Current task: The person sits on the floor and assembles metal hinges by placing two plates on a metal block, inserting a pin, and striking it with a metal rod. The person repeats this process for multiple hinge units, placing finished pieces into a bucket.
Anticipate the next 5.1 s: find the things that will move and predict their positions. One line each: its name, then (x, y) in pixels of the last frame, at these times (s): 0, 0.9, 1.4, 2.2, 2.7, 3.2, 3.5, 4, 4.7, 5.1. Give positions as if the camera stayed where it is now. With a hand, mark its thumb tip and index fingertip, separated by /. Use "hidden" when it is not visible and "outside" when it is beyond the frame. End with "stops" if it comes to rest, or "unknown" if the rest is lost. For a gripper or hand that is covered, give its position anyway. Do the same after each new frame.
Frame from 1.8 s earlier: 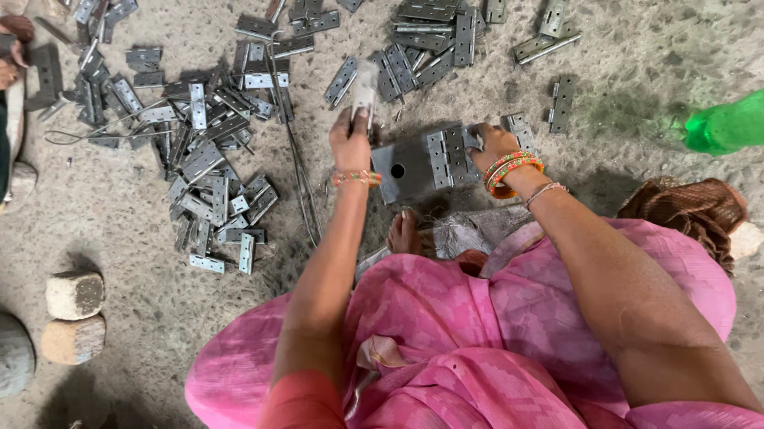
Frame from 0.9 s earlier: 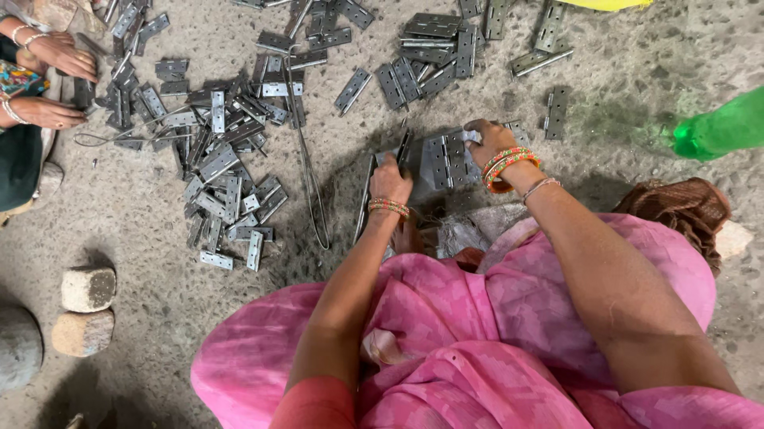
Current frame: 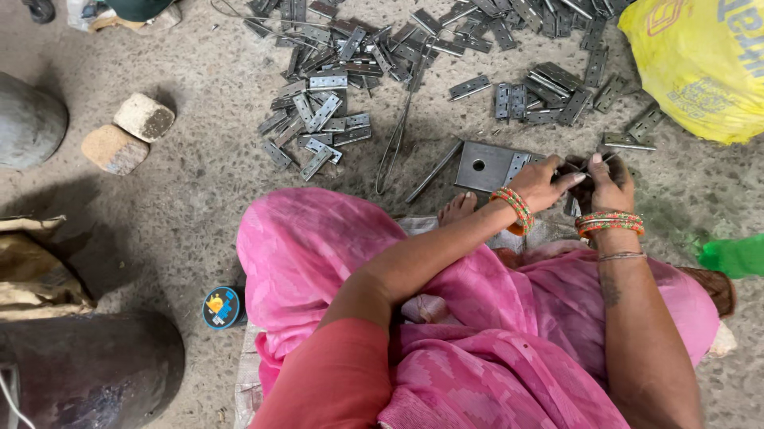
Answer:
dark steel hinge: (578, 174) (435, 115) (467, 126) (472, 167) (485, 108) (484, 143) (478, 145) (469, 163) (485, 173) (484, 178)
shiny silver hinge: hidden (470, 167) (456, 150) (498, 191) (523, 215) (523, 215) (520, 216) (523, 201) (538, 170) (538, 170)
left hand: (592, 174)/(569, 164) (402, 106)/(400, 104) (415, 116)/(414, 133) (444, 171)/(441, 182) (459, 145)/(456, 154) (451, 181)/(451, 181) (448, 191)/(445, 187) (453, 195)/(443, 195) (446, 224)/(448, 224) (448, 215)/(445, 209)
right hand: (598, 148)/(594, 144) (479, 152)/(477, 150) (428, 150)/(443, 151) (490, 186)/(500, 186) (558, 199)/(570, 190) (535, 200)/(544, 190) (525, 202)/(533, 192) (511, 209)/(517, 200) (464, 202)/(472, 196) (476, 202)/(490, 196)

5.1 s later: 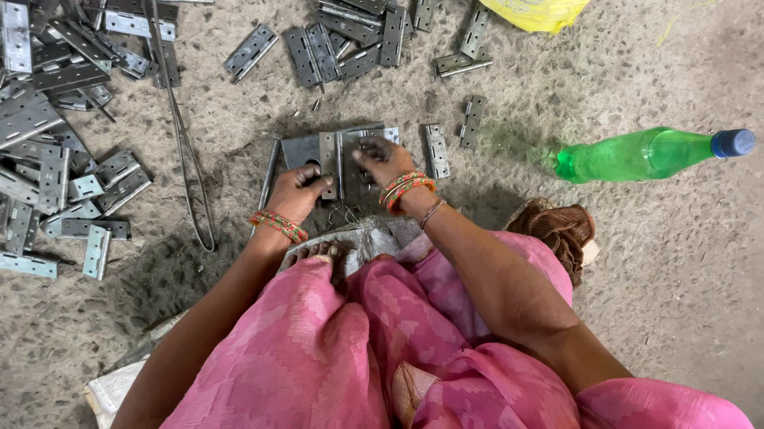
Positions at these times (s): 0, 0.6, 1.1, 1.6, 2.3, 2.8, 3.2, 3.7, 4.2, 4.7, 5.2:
metal rod with bolt head: (270, 175) (270, 175) (270, 175) (268, 187) (275, 157) (259, 188) stops
dark steel hinge: (340, 164) (374, 158) (374, 158) (374, 158) (374, 158) (374, 158) (374, 158) (374, 158) (374, 158) (374, 158) hidden
greenish steel hinge: (462, 64) (462, 64) (462, 64) (457, 69) (425, 82) (359, 153) (318, 101) (313, 118) (306, 140) (311, 150) (358, 141)
left hand: (331, 180)/(325, 172) (354, 197)/(347, 180) (313, 208)/(310, 197) (282, 236)/(282, 227) (337, 179)/(328, 166) (385, 170)/(367, 150) (352, 136)/(336, 123) (338, 145)/(324, 144) (338, 146)/(336, 148) (342, 161)/(342, 170) (377, 166)/(375, 161)
right hand: (353, 154)/(363, 138) (419, 117)/(427, 98) (474, 78)/(479, 57) (482, 83)/(469, 56) (453, 75)/(457, 66) (394, 123)/(395, 122) (412, 114)/(408, 109) (399, 126)/(394, 119) (398, 131)/(394, 123) (391, 136)/(386, 132) (384, 135)/(370, 141)

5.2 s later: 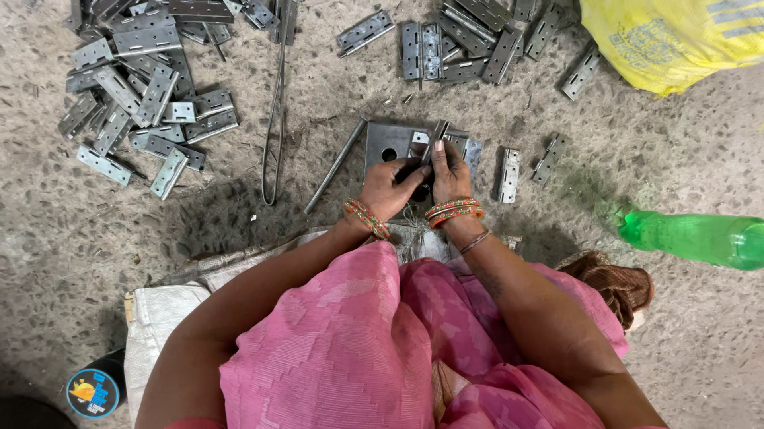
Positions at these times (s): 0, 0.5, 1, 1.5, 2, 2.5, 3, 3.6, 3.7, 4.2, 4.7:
metal rod with bolt head: (335, 166) (335, 166) (335, 166) (335, 166) (335, 166) (335, 166) (344, 151) (333, 133) (377, 122) (494, 151) (612, 157)
dark steel hinge: hidden hidden hidden (438, 149) (402, 139) (395, 151) stops
greenish steel hinge: (433, 145) (441, 149) (443, 148) (568, 113) (522, 127) (498, 154) (474, 146) (450, 146) (443, 144) (424, 156) hidden
stack of steel hinges: (419, 143) (419, 143) (419, 143) (416, 155) (390, 147) stops
shiny silver hinge: (473, 157) (473, 157) (473, 157) (465, 151) (429, 139) (420, 152) stops
left hand: (426, 171)/(425, 165) (431, 179)/(423, 163) (431, 183)/(422, 160) (434, 199)/(462, 175) (422, 201)/(442, 173) (359, 154)/(348, 128) (326, 176)/(323, 153) (314, 140)/(312, 135) (330, 125)/(330, 115) (393, 144)/(413, 126) (452, 153)/(492, 126)
right hand: (441, 143)/(425, 145) (452, 149)/(424, 155) (454, 150)/(427, 160) (591, 110)/(570, 98) (544, 111)/(526, 115) (471, 142)/(492, 143) (462, 143)/(485, 139) (445, 148)/(462, 141) (438, 147)/(453, 141) (424, 153)/(437, 148) (433, 154)/(445, 150)

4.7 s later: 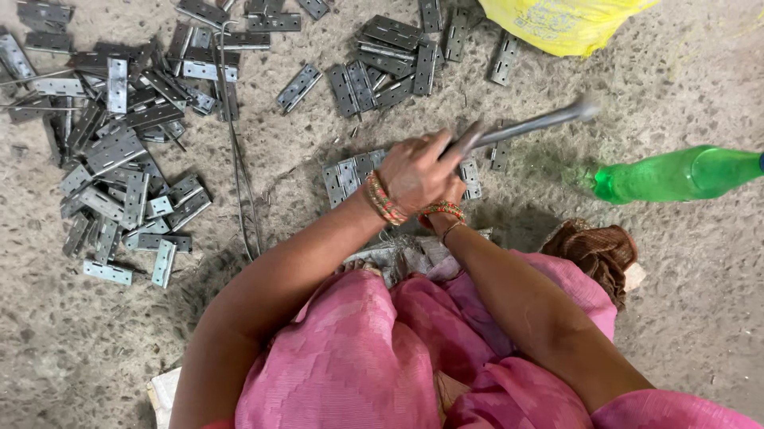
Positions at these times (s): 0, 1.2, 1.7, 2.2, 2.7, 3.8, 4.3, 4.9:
metal rod with bolt head: (519, 129) (314, 158) (295, 181) (294, 185) (295, 185) (290, 192) (303, 191) (292, 216)
greenish steel hinge: hidden (432, 149) (462, 104) (482, 104) (480, 110) (479, 110) (433, 126) (422, 155)
left hand: (431, 163)/(457, 127) (314, 178)/(312, 173) (310, 191)/(305, 187) (310, 196)/(305, 188) (309, 200)/(304, 186) (314, 200)/(309, 194) (325, 198)/(315, 190) (364, 191)/(343, 176)
right hand: (418, 169)/(429, 162) (437, 145)/(441, 141) (486, 86)/(445, 87) (499, 85)/(458, 94) (489, 94)/(458, 107) (490, 90)/(470, 108) (434, 135)/(445, 126) (422, 174)/(449, 144)

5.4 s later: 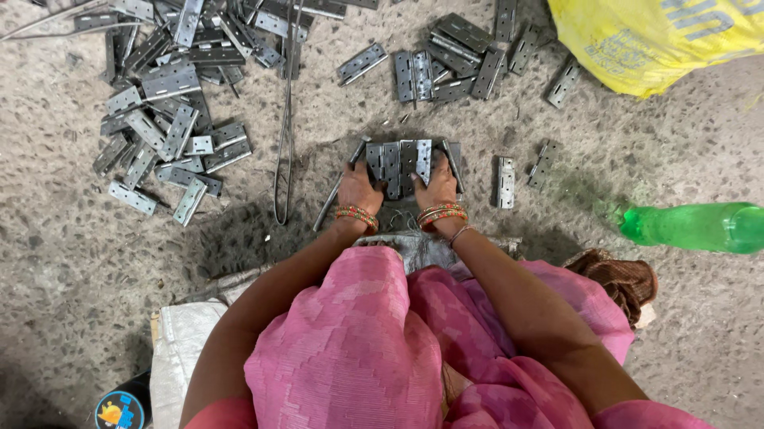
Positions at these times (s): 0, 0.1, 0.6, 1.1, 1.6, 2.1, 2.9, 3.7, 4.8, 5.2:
metal rod with bolt head: (339, 185) (339, 185) (339, 185) (339, 185) (339, 185) (339, 178) (417, 183) (337, 168) (326, 189) (326, 189)
stack of steel hinges: (398, 167) (396, 165) (411, 183) (413, 175) (414, 170) (407, 167) (412, 168) (425, 161) (449, 128) (362, 106)
left hand: (386, 183)/(365, 163) (386, 183)/(364, 163) (395, 195)/(400, 174) (401, 187)/(398, 161) (354, 190)/(355, 167) (322, 205)/(312, 195) (377, 196)/(375, 183) (332, 190)/(330, 184) (457, 140)/(450, 122) (373, 121)/(361, 107)
right hand: (411, 173)/(439, 148) (407, 170)/(435, 147) (394, 188)/(423, 182) (405, 188)/(418, 163) (402, 179)/(410, 160) (395, 176)/(403, 158) (399, 174)/(405, 149) (413, 166)/(421, 147) (458, 121)/(461, 108) (470, 81)/(472, 69)

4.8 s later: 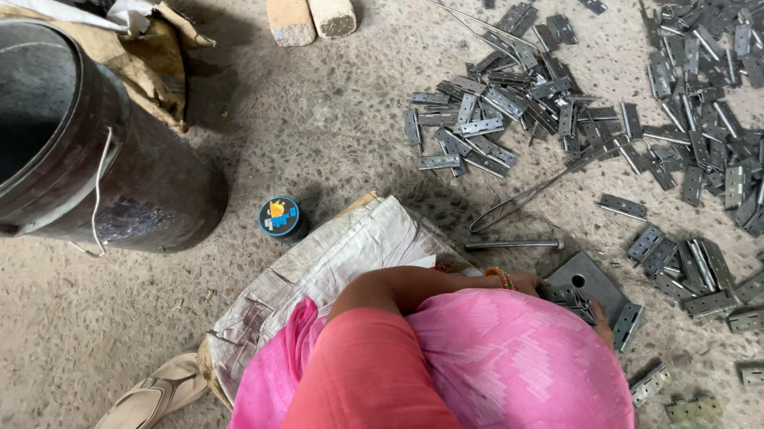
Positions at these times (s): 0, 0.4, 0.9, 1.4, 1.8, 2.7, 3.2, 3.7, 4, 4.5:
metal rod with bolt head: (513, 244) (513, 244) (513, 244) (513, 244) (495, 238) outside (561, 270) (529, 270) (516, 263) (541, 264)
greenish steel hinge: (627, 327) (627, 327) (627, 327) (627, 327) (609, 329) (573, 299) (572, 298) (550, 301) (559, 299) (568, 319)
stack of steel hinges: (567, 300) (543, 221) (58, 53) hidden hidden hidden hidden hidden hidden hidden
left hand: (559, 313)/(566, 297) (528, 237)/(529, 220) (128, 32)/(136, 34) (359, 95)/(368, 91) (445, 232)/(446, 218) (506, 160)/(518, 156) (476, 245)/(467, 241) (456, 246)/(447, 235) (441, 244)/(429, 237) (460, 241)/(462, 241)
right hand: (572, 303)/(581, 298) (613, 292)/(622, 287) (633, 279)/(644, 275) (592, 330)/(599, 323) (536, 322)/(554, 326) (497, 296)/(507, 297) (496, 293)/(504, 297) (493, 293)/(501, 295) (485, 292)/(513, 289) (494, 303)/(513, 318)

